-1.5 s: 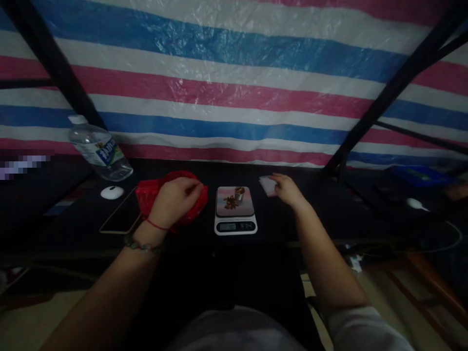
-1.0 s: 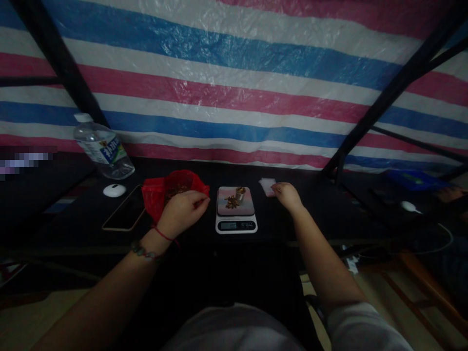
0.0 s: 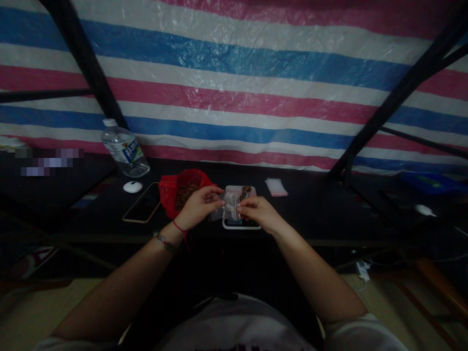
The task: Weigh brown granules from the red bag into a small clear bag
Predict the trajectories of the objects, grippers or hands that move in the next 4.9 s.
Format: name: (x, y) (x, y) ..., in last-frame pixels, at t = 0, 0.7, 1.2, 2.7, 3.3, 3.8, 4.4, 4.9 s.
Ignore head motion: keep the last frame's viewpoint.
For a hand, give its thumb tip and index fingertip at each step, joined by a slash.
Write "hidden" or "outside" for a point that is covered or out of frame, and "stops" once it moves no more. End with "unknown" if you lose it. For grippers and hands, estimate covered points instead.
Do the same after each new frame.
small clear zip bag: (228, 205) (231, 213) (229, 210) (225, 216) (215, 201) (222, 206) stops
small clear measuring cup: (247, 191) (247, 191) (247, 191) (247, 191) (249, 190) (239, 199) (232, 204) (233, 202)
left hand: (226, 203)/(224, 193) (234, 211)/(231, 219) (229, 212)/(228, 221) (230, 230)/(235, 205) (223, 207)/(218, 192) (230, 214)/(226, 197) (234, 216)/(229, 199) (232, 213)/(226, 194)
right hand: (236, 209)/(238, 214) (230, 215)/(233, 218) (231, 214)/(234, 220) (225, 224)/(223, 216) (244, 193)/(247, 185) (232, 209)/(233, 195) (234, 210)/(230, 186) (235, 207)/(232, 190)

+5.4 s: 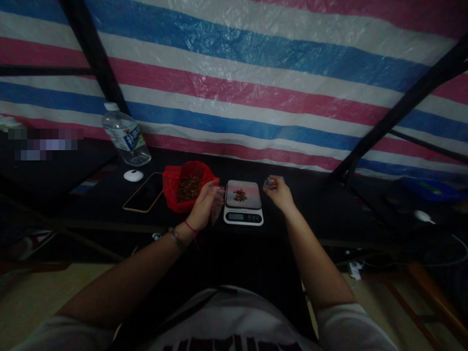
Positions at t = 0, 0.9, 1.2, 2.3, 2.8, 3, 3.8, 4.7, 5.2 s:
small clear zip bag: (220, 203) (213, 203) (214, 202) (217, 198) (217, 198) (217, 197) (236, 209) (236, 210) (236, 213)
small pile of brown granules: (240, 196) (237, 195) (238, 194) (217, 193) (223, 199) (225, 202) (237, 214) (235, 211) (236, 217)
right hand: (264, 190)/(267, 180) (238, 198)/(235, 196) (239, 196)/(235, 197) (223, 191)/(215, 189) (234, 196)/(232, 196) (233, 192)/(229, 193) (242, 202)/(240, 203) stops

